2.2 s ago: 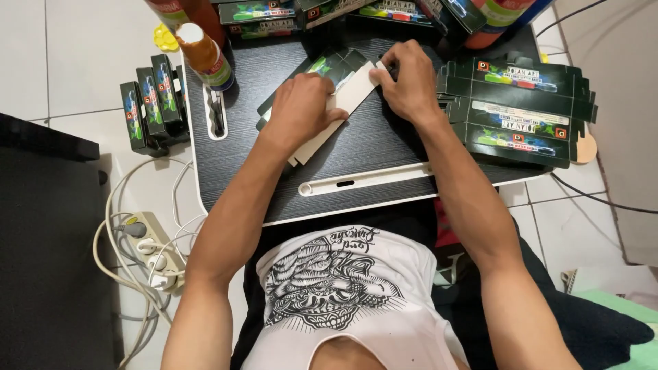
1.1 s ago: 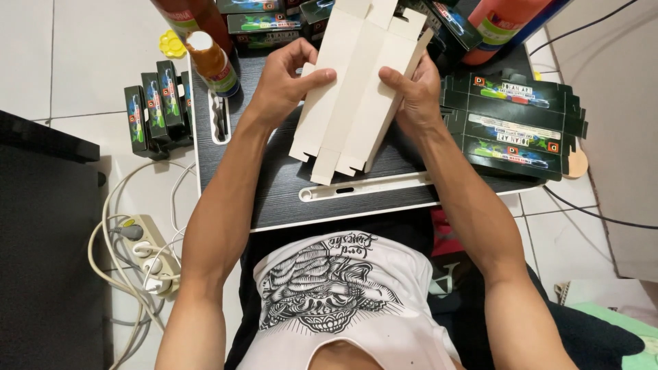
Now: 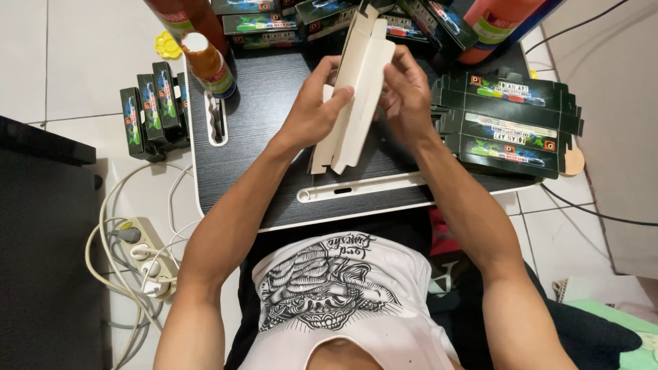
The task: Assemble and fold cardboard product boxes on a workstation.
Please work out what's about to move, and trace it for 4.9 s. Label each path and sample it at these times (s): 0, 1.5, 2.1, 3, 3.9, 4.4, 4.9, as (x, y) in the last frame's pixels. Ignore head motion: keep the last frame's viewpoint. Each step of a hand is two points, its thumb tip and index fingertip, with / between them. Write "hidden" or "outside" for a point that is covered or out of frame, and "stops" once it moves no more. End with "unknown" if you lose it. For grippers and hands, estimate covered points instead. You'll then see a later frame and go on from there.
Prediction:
dark green printed cardboard box blank with white inside: (355, 92) (366, 96) (369, 94) (357, 97) (364, 137) (366, 141) (362, 138)
left hand: (350, 87)/(353, 67) (376, 108)/(375, 135) (386, 131)/(373, 141) (346, 80)/(344, 65) (325, 90)/(331, 83) (328, 94)/(328, 87) (328, 91)/(328, 90)
right hand: (383, 68)/(379, 57) (374, 71)/(381, 75) (378, 70)/(383, 71) (368, 73)/(365, 57) (355, 90)/(359, 75) (343, 125)/(346, 107) (341, 125)/(346, 101)

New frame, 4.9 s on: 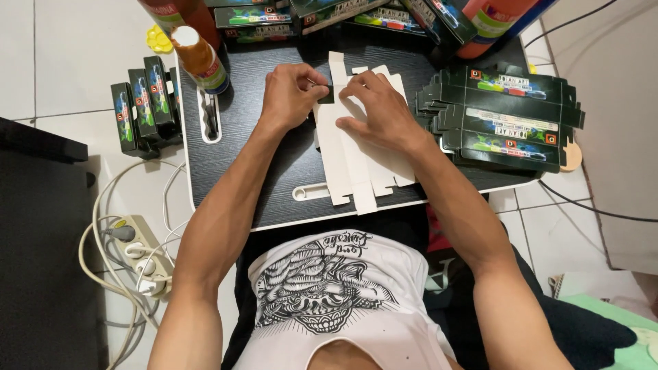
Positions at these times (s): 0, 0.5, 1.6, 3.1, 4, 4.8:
dark green printed cardboard box blank with white inside: (360, 137) (354, 133) (346, 140) stops
left hand: (325, 89)/(326, 88) (321, 101)/(303, 80) (310, 83)/(325, 70) (315, 106)/(321, 92) (312, 80)/(315, 58) (328, 99)/(323, 104)
right hand: (339, 123)/(344, 99) (342, 123)/(350, 96) (334, 133)/(344, 88) stops

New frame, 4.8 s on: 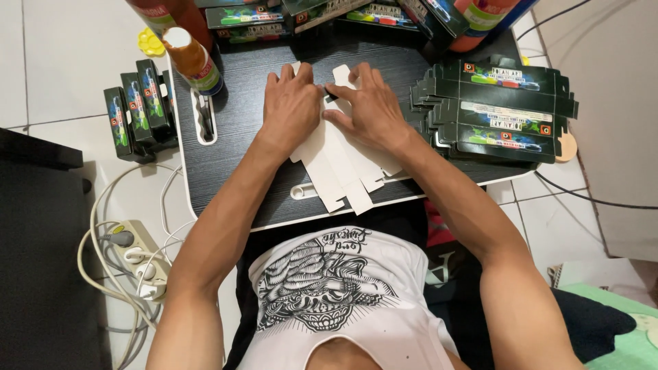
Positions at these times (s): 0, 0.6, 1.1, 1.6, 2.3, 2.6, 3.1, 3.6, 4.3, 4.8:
dark green printed cardboard box blank with white inside: (339, 139) (337, 136) (329, 139) (329, 144) (322, 139) (321, 140) (320, 125) (373, 59) (314, 146) (295, 145)
left hand: (317, 96)/(313, 102) (314, 79)/(314, 76) (311, 76)/(312, 53) (326, 84)/(328, 88) (320, 92)/(327, 91) (321, 90)/(324, 89) (294, 48)/(289, 37) (306, 62)/(285, 41) (306, 94)/(290, 84) (282, 84)/(275, 54)
right hand: (327, 115)/(329, 86) (343, 94)/(361, 46) (349, 91)/(347, 67) (347, 93)/(340, 69) (343, 94)/(345, 80) (333, 95)/(335, 81) (367, 80)/(382, 67) (452, 35)/(482, 27) (327, 113)/(332, 106) (315, 122)/(323, 110)

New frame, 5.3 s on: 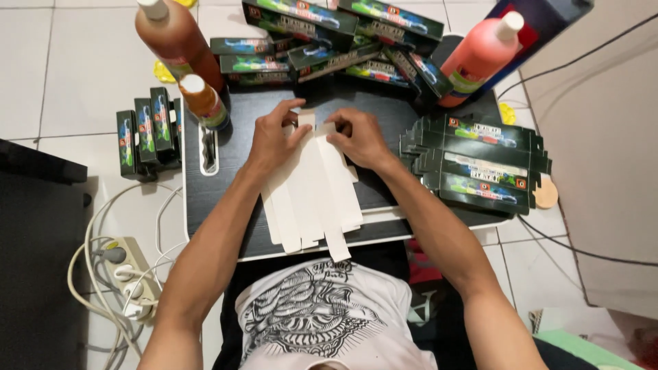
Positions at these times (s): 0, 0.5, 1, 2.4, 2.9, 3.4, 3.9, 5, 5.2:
dark green printed cardboard box blank with white inside: (309, 185) (313, 188) (306, 189) (310, 182) (312, 192) (337, 193) (337, 186) (330, 186) (331, 188)
left hand: (309, 129)/(304, 100) (309, 127)/(304, 105) (301, 124)/(300, 104) (321, 144)/(320, 134) (309, 136)/(309, 103) (321, 150)/(326, 146) (311, 144)/(319, 144) (303, 141)/(312, 136) (317, 154)/(314, 139)
right hand: (329, 136)/(327, 119) (330, 137)/(327, 129) (325, 154)/(326, 140) (331, 149)/(333, 134) (329, 154)/(336, 136) (350, 141)/(340, 136) (333, 152)/(329, 138) (323, 154)/(329, 125) (321, 156)/(316, 136)

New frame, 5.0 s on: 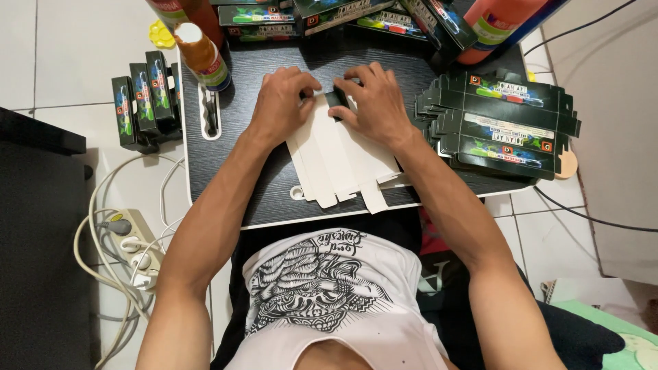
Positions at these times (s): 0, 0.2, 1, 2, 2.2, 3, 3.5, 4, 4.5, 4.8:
left hand: (309, 99)/(319, 92) (324, 112)/(321, 96) (317, 114)/(310, 113) (313, 115)/(309, 102) (313, 113)/(304, 94) (335, 104)/(329, 79) (331, 99)/(327, 97) (332, 98)/(330, 97) (331, 97)/(328, 97) (336, 99)/(332, 94)
right hand: (330, 113)/(337, 81) (329, 114)/(323, 92) (327, 116)/(326, 102) (332, 110)/(327, 94) (325, 115)/(325, 95) (342, 91)/(341, 85) (344, 81)/(347, 67) (343, 84)/(342, 64) (334, 90)/(342, 79) (349, 83)/(345, 90)

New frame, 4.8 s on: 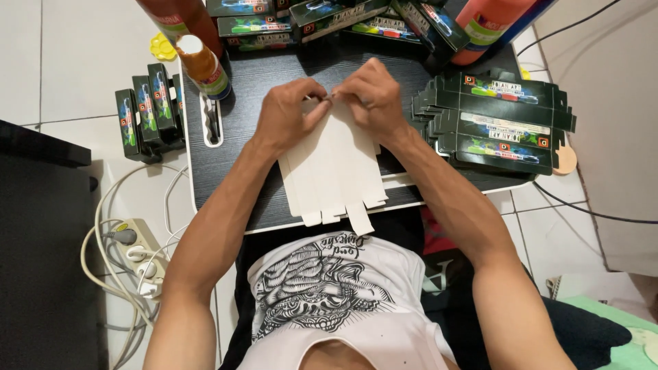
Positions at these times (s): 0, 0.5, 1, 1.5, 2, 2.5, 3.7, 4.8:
dark green printed cardboard box blank with white inside: (329, 156) (344, 126) (345, 106) (340, 125) (345, 133) (342, 132) (335, 135) (334, 143)
left hand: (329, 103)/(324, 99) (291, 74)/(313, 55) (307, 70)/(289, 54) (300, 79)/(275, 50) (302, 69)/(306, 90) (302, 85)/(297, 84) (309, 88)/(301, 67) (313, 92)/(311, 86)
right hand: (340, 87)/(336, 94) (331, 115)/(326, 73) (393, 69)/(375, 90) (361, 98)/(359, 66) (361, 97)/(361, 81) (356, 95)/(362, 74) (348, 90)/(354, 80) (344, 85)/(344, 71)

